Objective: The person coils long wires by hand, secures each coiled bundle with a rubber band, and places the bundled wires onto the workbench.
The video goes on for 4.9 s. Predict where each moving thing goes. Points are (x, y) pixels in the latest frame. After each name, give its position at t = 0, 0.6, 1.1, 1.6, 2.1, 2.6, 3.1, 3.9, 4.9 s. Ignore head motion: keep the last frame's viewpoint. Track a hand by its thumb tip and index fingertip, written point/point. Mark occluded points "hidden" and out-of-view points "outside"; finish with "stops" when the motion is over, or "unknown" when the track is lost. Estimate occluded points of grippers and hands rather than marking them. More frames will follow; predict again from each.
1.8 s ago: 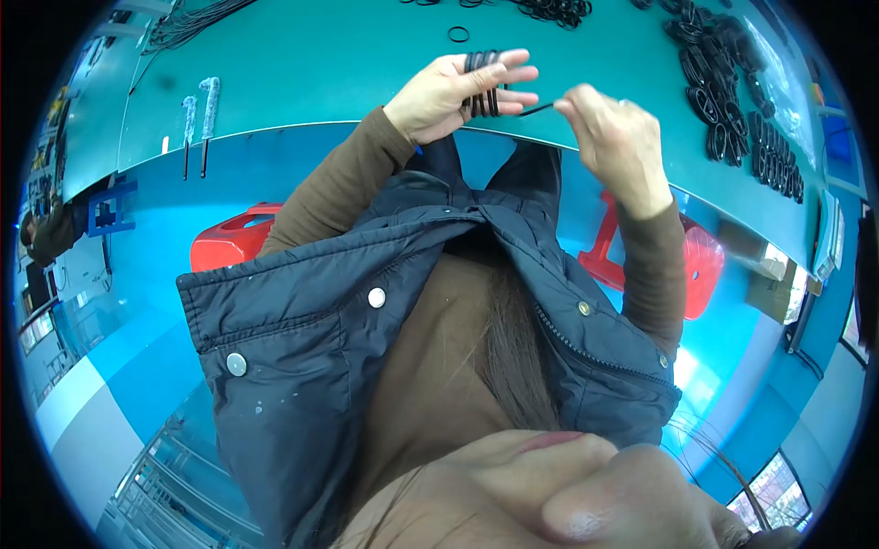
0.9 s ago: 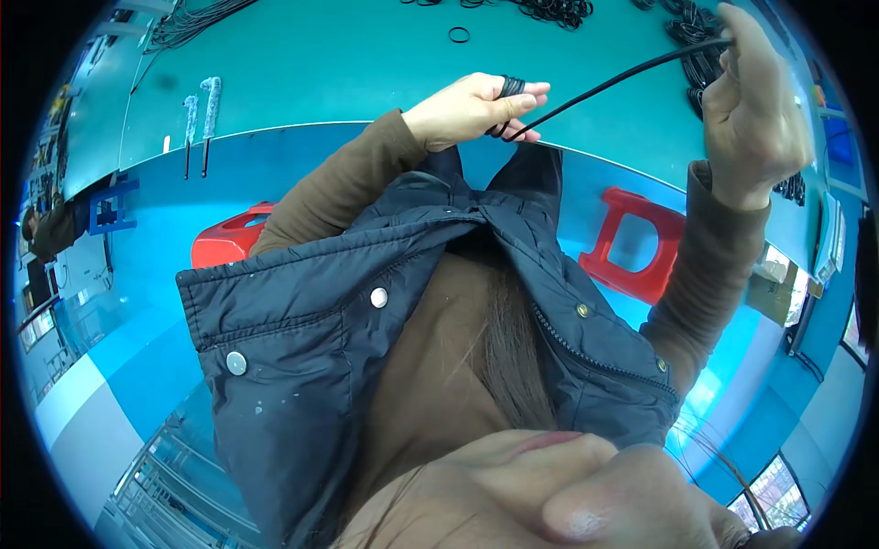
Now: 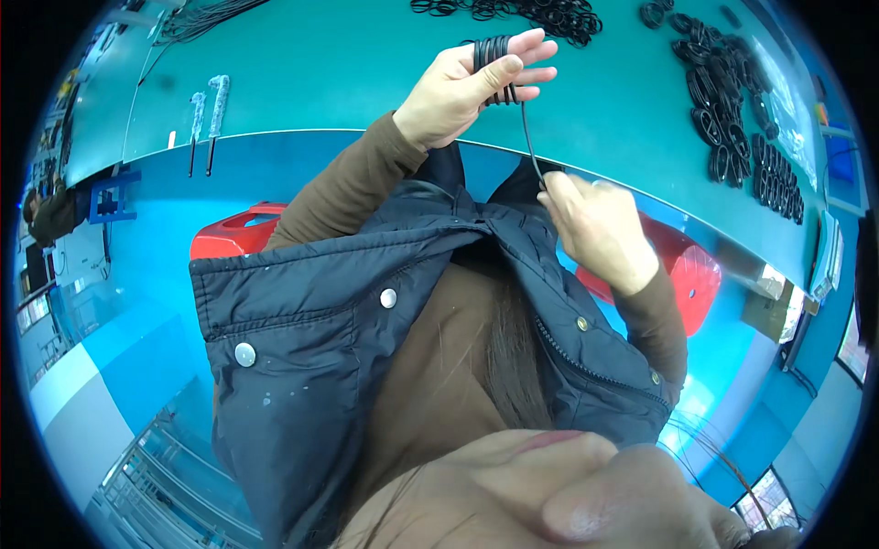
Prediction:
black cable: (494, 69) (513, 113) (532, 116) (544, 114) (536, 120) (517, 132) (493, 132) (472, 117) (470, 68)
black rubber band: (470, 48) (470, 48) (470, 48) (470, 48) (470, 48) (470, 48) (470, 48) (470, 48) (501, 106)
left hand: (513, 59)/(540, 37) (528, 120)/(545, 130) (532, 142)/(542, 150) (534, 121)/(538, 107) (536, 155)/(543, 160) (521, 168)/(530, 169) (505, 155)/(513, 171) (485, 139)/(491, 149) (483, 79)/(485, 82)
right hand: (547, 202)/(560, 195) (549, 103)/(535, 86) (507, 123)/(499, 88) (535, 90)/(521, 87) (517, 116)/(512, 91) (491, 126)/(481, 89) (514, 121)/(479, 76) (471, 97)/(452, 72) (517, 102)/(495, 104)

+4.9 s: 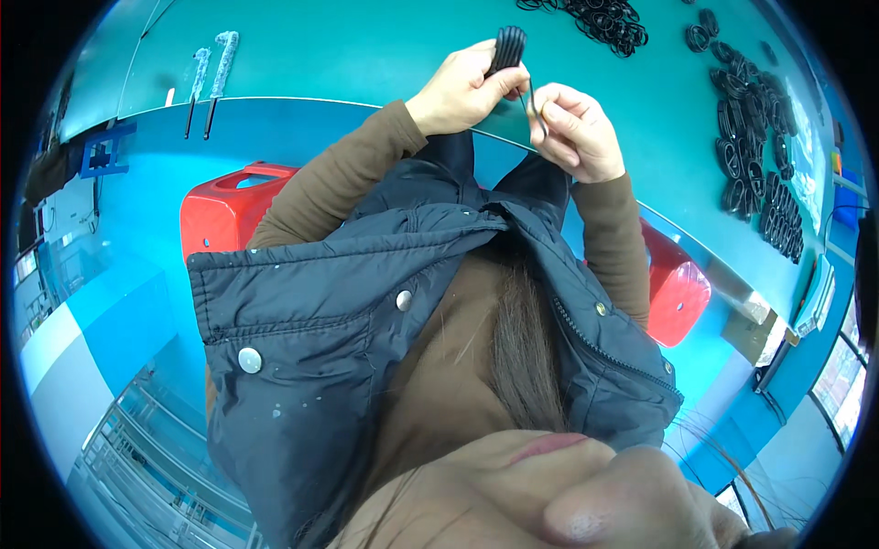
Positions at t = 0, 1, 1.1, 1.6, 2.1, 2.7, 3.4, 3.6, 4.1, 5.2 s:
black cable: (507, 58) (522, 65) (533, 75) (552, 97) (551, 100) (574, 93) (653, 135) (691, 169) (789, 269) hidden
black rubber band: (534, 104) (533, 67) (535, 76) (548, 93) (550, 96) (572, 93) (648, 126) (688, 159) hidden hidden
left hand: (519, 72)/(519, 74) (537, 83)/(543, 105) (542, 92)/(548, 116) (529, 91)/(553, 100) (541, 118)/(559, 124) (566, 123)/(578, 132) (629, 154)/(629, 157) (666, 182)/(666, 181) (643, 160)/(653, 158) outside
right hand: (554, 105)/(530, 103) (611, 99)/(593, 79) (605, 79)/(589, 61) (572, 77)/(549, 54) (563, 84)/(548, 61) (577, 93)/(573, 69) (658, 143)/(639, 121) (690, 174)/(679, 148) (790, 259)/(793, 271) (729, 50)/(721, 46)

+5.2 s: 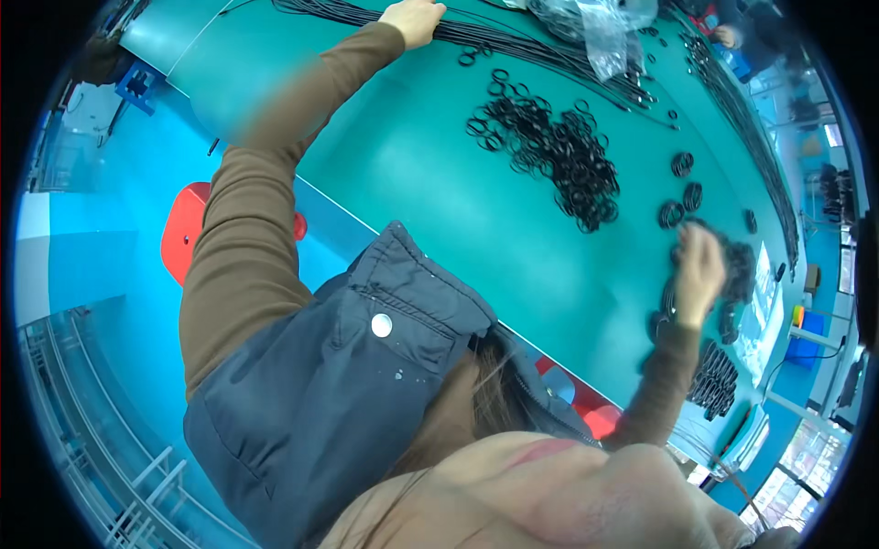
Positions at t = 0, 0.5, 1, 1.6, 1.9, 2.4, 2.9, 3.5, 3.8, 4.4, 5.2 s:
black cable: hidden outside outside (471, 260) (448, 284) (457, 259) (457, 314) (471, 271) (456, 283) (471, 301) (480, 290)
left hand: (437, 15)/(439, 9) outside outside (387, 257)/(405, 325) (473, 263)/(515, 248) (470, 238)/(527, 248) (470, 309)/(504, 309) (482, 280)/(518, 258) (470, 295)/(514, 300) (480, 317)/(516, 315) (489, 303)/(521, 290)
right hand: (696, 235)/(691, 229) outside unknown

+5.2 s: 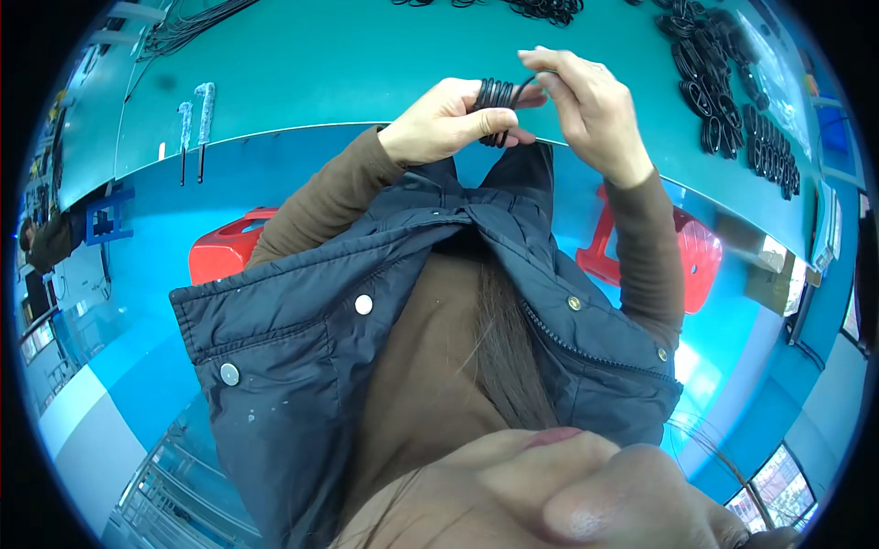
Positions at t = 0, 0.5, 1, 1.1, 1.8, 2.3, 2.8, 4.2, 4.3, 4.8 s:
black cable: (494, 110) (494, 106) (505, 102) (512, 97) (525, 93) (511, 100) (482, 95) (469, 54) (492, 64) (453, 36)
black rubber band: hidden hidden hidden hidden hidden hidden hidden (516, 47) (507, 69) (471, 51)
left hand: (511, 114)/(535, 94) (509, 109)/(536, 101) (521, 118)/(532, 121) (520, 119)/(527, 118) (514, 102)/(516, 97) (515, 139)/(523, 125) (480, 132)/(489, 126) (482, 75)/(481, 80) (488, 88)/(489, 85) (466, 63)/(477, 77)
right hand: (545, 81)/(538, 68) (575, 61)/(488, 66) (521, 84)/(479, 71) (498, 88)/(477, 79) (507, 70)/(498, 68) (488, 102)/(482, 71) (452, 93)/(440, 83) (510, 66)/(495, 19) (507, 82)/(482, 20) (519, 74)/(500, 58)

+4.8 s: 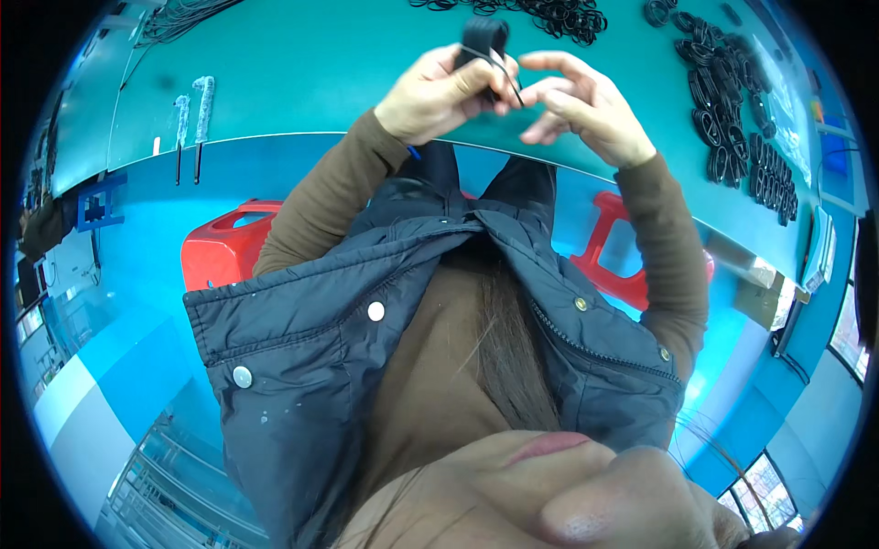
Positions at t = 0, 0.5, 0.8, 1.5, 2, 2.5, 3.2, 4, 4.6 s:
black cable: (482, 52) (507, 76) (544, 94) (555, 108) (592, 117) (662, 145) (783, 230) (790, 233) hidden
black rubber band: (499, 69) (507, 83) (521, 91) (546, 107) (592, 114) (660, 145) hidden hidden hidden
left hand: (493, 84)/(502, 98) (514, 101)/(525, 122) (545, 126)/(550, 136) (534, 124)/(549, 137) (572, 141)/(583, 154) (642, 162)/(641, 174) (619, 161)/(639, 151) (591, 166)/(618, 155) (606, 174)/(622, 158)
right hand: (546, 100)/(525, 76) (577, 92)/(557, 89) (539, 82)/(520, 57) (548, 80)/(532, 63) (574, 116)/(550, 113) (678, 151)/(652, 126) (779, 223)/(782, 244) (797, 226)/(792, 235) (788, 222)/(790, 224)

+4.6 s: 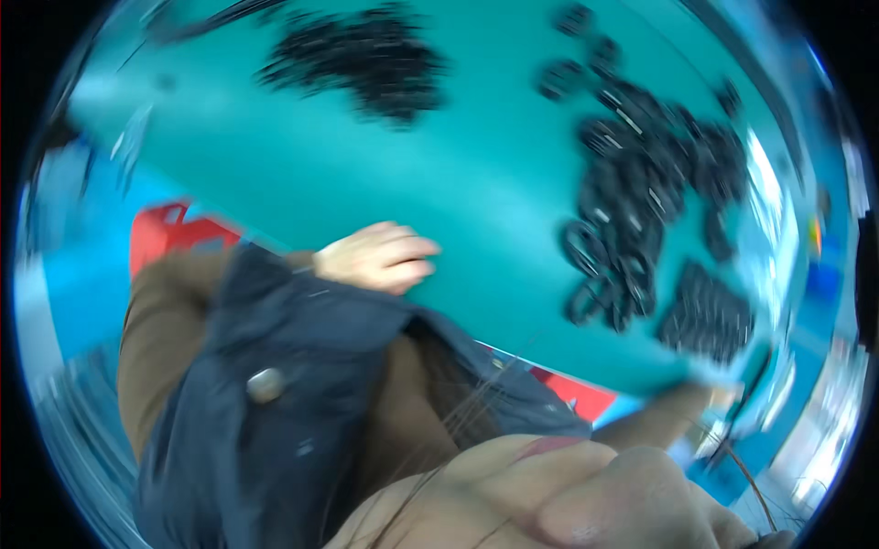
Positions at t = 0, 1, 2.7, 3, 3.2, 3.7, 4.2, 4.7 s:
black cable: hidden outside hidden hidden (228, 123) (227, 275) (230, 215) (242, 214)
left hand: (410, 280)/(429, 267) outside unknown
right hand: (733, 356)/(736, 358) outside unknown

